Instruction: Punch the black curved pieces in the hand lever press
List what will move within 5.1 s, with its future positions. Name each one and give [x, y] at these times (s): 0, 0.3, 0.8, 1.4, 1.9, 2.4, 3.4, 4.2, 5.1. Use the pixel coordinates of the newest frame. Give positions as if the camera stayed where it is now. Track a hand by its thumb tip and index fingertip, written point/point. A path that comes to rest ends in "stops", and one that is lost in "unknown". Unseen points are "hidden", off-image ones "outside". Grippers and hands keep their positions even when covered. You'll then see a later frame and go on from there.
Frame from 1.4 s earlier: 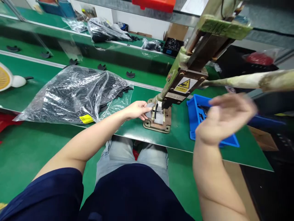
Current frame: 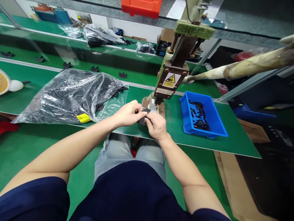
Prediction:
tape-wrapped press lever: [243, 68] [243, 68] [243, 68] [243, 68] [243, 68] [243, 68] [243, 68] [218, 93] [191, 104]
clear bag of black pieces: [73, 98] [73, 98] [73, 98] [73, 98] [73, 98] [73, 98] [73, 98] [73, 98] [81, 95]
black curved piece assembly: [145, 114] [143, 110] [139, 90] [118, 70] stops
small black strip: hidden hidden hidden hidden hidden [192, 112] [165, 121] [159, 106] [154, 106]
left hand: [146, 113]/[138, 116] [146, 109]/[140, 106] [142, 85]/[139, 88] [137, 105]/[135, 104] [133, 111]/[131, 110] [147, 115]/[146, 110] [155, 129]/[155, 125] [150, 110]/[153, 110] [100, 105]/[97, 98]
right hand: [145, 120]/[144, 118] [147, 115]/[144, 112] [163, 129]/[162, 121] [194, 126]/[194, 116] [196, 118]/[196, 118] [189, 112]/[187, 111] [160, 121]/[159, 123] [233, 98]/[221, 105] [184, 124]/[185, 129]

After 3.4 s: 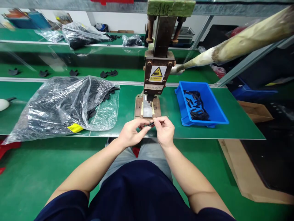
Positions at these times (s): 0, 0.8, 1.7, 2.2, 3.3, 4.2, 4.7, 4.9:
tape-wrapped press lever: [234, 48] [210, 81] [181, 98] [179, 98] [187, 98] [189, 99] [189, 98] [186, 97]
clear bag of black pieces: [67, 107] [67, 107] [70, 104] [64, 106] [74, 102] [73, 105] [73, 106] [67, 108]
small black strip: [150, 124] [148, 105] stops
left hand: [149, 129]/[149, 124] [144, 108]/[147, 108] [92, 111]/[87, 104] [106, 110]/[97, 102] [93, 109]/[80, 106] [113, 106]/[104, 99] [119, 103]/[117, 100] [119, 99]/[121, 96]
right hand: [154, 119]/[153, 121] [221, 89]/[210, 97] [176, 122]/[179, 125] [174, 119]/[179, 125] [174, 123]/[178, 127] [172, 125]/[179, 129] [174, 125]/[180, 130] [175, 125]/[179, 128]

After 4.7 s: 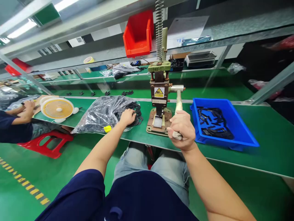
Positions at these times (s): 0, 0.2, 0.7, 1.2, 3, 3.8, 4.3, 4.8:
black curved piece: hidden hidden hidden [144, 110] [156, 118] stops
dark grey curved piece: hidden hidden hidden hidden hidden [142, 113] [145, 111] [153, 114]
left hand: [136, 115]/[135, 112] [137, 112]/[139, 109] [138, 111]/[142, 111] [141, 111]/[145, 110] [160, 119]/[157, 117] [140, 114]/[144, 111] [147, 109]/[147, 112] [156, 116]/[152, 116]
right hand: [168, 129]/[172, 132] [170, 129]/[173, 132] [172, 127]/[178, 134] [169, 124]/[174, 131] stops

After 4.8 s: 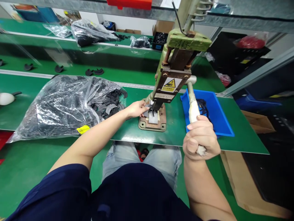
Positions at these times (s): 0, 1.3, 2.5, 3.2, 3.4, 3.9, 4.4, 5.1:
tape-wrapped press lever: [194, 110] [213, 106] [263, 74] stops
small black strip: [156, 111] [156, 111] [153, 128] [152, 126] hidden hidden hidden hidden
black curved piece: [153, 111] [153, 111] [134, 132] [134, 127] [129, 111] [131, 81] stops
dark grey curved piece: [148, 107] [148, 110] [140, 125] [142, 124] [134, 115] [137, 82] hidden hidden
left hand: [152, 109]/[146, 109] [153, 111]/[146, 109] [145, 127]/[139, 125] [147, 126]/[144, 122] [139, 112]/[136, 113] [139, 82]/[138, 84] [136, 127]/[137, 125] [137, 127]/[138, 127]
right hand: [190, 138]/[191, 142] [225, 128]/[229, 119] [146, 131]/[146, 128] [149, 129]/[147, 125] [155, 129]/[155, 121] [193, 126]/[190, 124] [194, 126]/[197, 122] [211, 112]/[213, 107]

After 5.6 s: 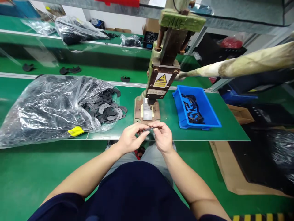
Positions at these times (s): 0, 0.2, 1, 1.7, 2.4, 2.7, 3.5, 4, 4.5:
tape-wrapped press lever: [239, 65] [239, 65] [241, 64] [185, 104] [185, 104] stops
small black strip: [150, 128] [150, 129] [146, 107] [146, 107] [149, 107] [149, 107] [149, 107] hidden hidden
black curved piece: hidden hidden hidden hidden hidden [109, 99] [135, 107] [147, 110] [148, 108]
left hand: [148, 133]/[149, 129] [147, 134]/[148, 130] [144, 108]/[143, 108] [146, 108]/[147, 108] [114, 108]/[113, 107] [109, 92]/[108, 97] [135, 108]/[134, 105] [147, 106]/[142, 110] [149, 109]/[147, 107]
right hand: [154, 129]/[153, 127] [154, 130]/[153, 127] outside/[276, 54] [181, 129]/[183, 134] [180, 128]/[182, 133] [179, 128]/[182, 132] [181, 129]/[183, 134] [181, 130]/[183, 134] [182, 131]/[182, 134]

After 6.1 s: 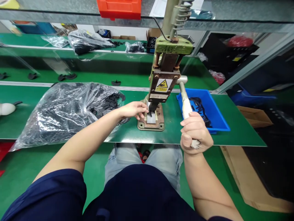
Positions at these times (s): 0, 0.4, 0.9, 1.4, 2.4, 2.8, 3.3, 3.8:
tape-wrapped press lever: [187, 108] [186, 107] [186, 107] [186, 107] [186, 107] [186, 107] [186, 107] [229, 72]
dark grey curved piece: hidden hidden [128, 114] [128, 113] [146, 108] [146, 108] [146, 110] [142, 113]
left hand: [149, 109]/[147, 109] [117, 114]/[115, 112] [130, 119]/[126, 115] [130, 118]/[125, 113] [149, 109]/[144, 110] [149, 110]/[143, 110] [149, 110]/[145, 111] [145, 110]/[139, 112]
right hand: [184, 132]/[186, 137] [184, 131]/[186, 136] [183, 131]/[187, 136] [183, 132]/[187, 136] [184, 133]/[186, 137] [186, 134]/[188, 137] [186, 133]/[188, 137] [212, 95]/[249, 63]

